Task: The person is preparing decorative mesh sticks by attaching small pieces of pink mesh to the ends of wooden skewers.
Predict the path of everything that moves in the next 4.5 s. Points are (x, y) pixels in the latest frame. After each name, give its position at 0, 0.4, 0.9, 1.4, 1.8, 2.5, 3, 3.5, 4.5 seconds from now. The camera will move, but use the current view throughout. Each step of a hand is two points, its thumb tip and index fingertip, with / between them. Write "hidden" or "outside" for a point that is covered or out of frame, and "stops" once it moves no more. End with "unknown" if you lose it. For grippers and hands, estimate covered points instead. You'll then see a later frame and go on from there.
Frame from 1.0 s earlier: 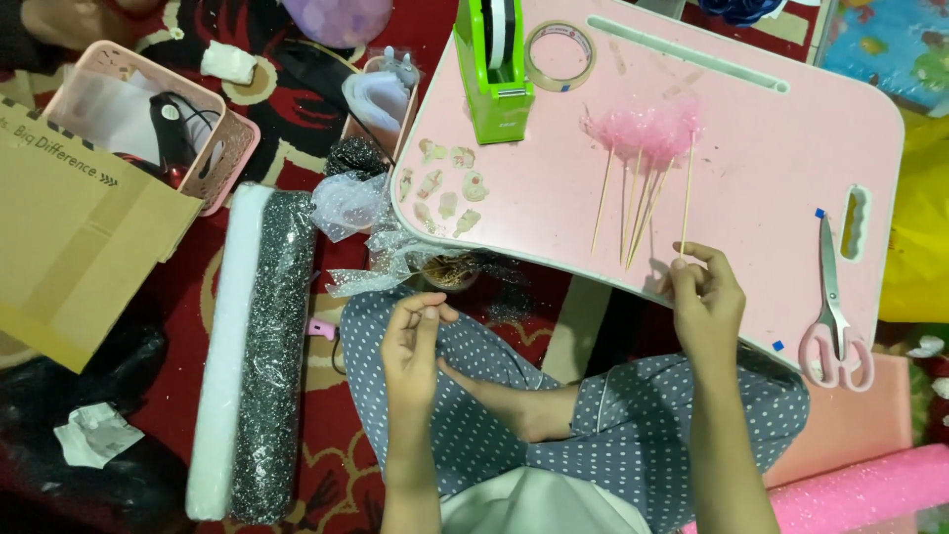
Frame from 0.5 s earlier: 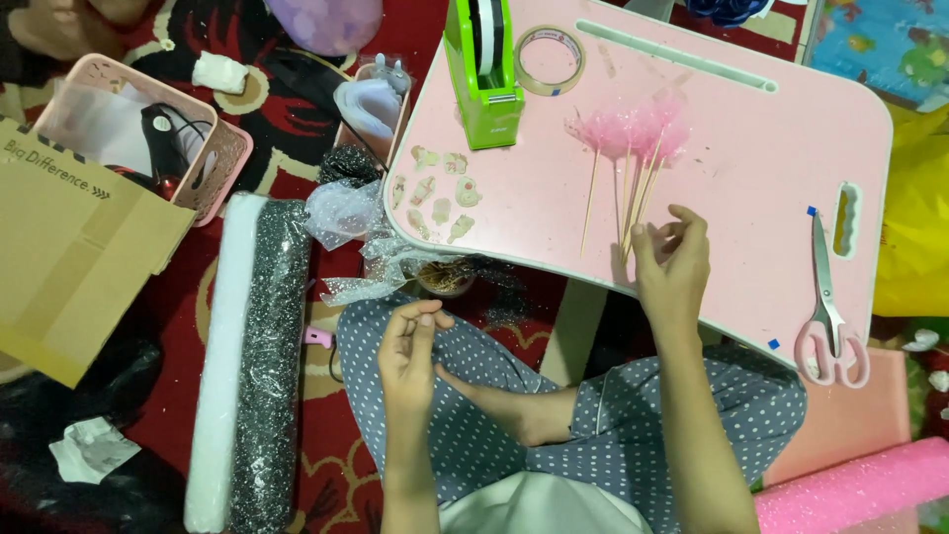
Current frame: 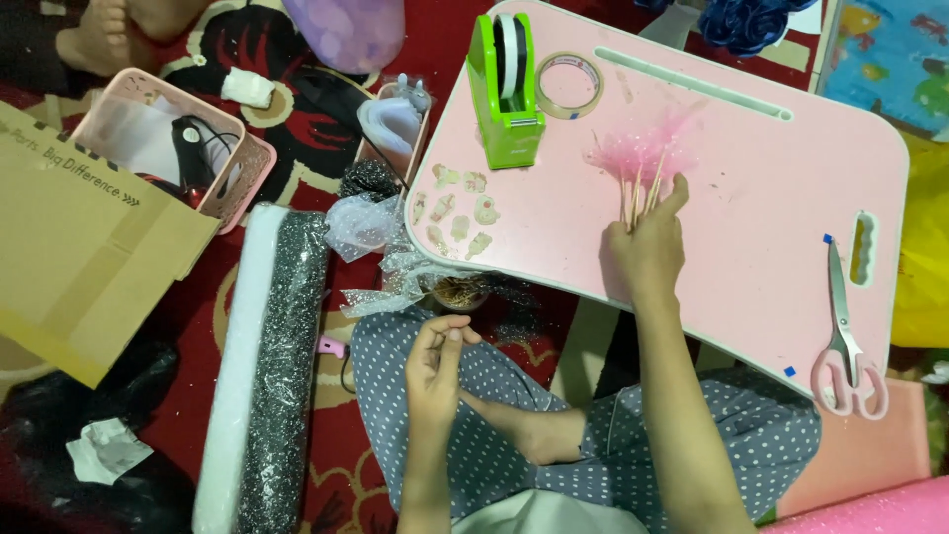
bunch of wooden skewers with pink mesh tips: (641, 188) (665, 177) (653, 188) (648, 190) (649, 190) (648, 258) (635, 312) (663, 325) (651, 333)
left hand: (455, 330)/(470, 320) (450, 330)/(465, 320) (451, 331)/(465, 323) (450, 332)/(466, 322) (451, 333)/(467, 322) (585, 396)/(577, 345) (604, 404)/(594, 408) (618, 395)/(623, 335) (616, 380)/(629, 379)
right hand: (621, 235)/(678, 180) (655, 224)/(660, 212) (641, 225)/(637, 220) (637, 229)/(639, 222) (638, 230)/(640, 222) (616, 303)/(607, 281) (599, 354)/(586, 353) (614, 354)/(592, 359) (606, 368)/(591, 364)

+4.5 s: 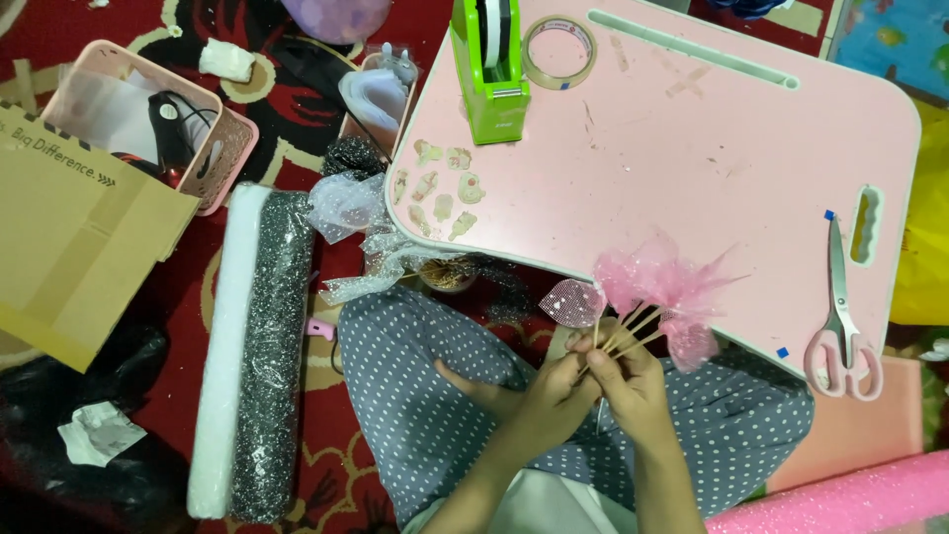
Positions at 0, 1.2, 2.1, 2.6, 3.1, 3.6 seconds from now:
bunch of wooden skewers with pink mesh tips: (641, 314) (652, 309) (648, 304) (631, 299) (621, 295) (645, 314)
left hand: (602, 364)/(617, 362) (603, 360)/(614, 377) (599, 356)/(615, 365) (595, 355)/(618, 347) (596, 353)/(618, 345) (627, 378)/(637, 345)
right hand: (593, 352)/(577, 347) (600, 352)/(586, 345) (598, 347)/(584, 343) (593, 343)/(580, 335) (594, 340)/(586, 299) (626, 342)/(604, 340)

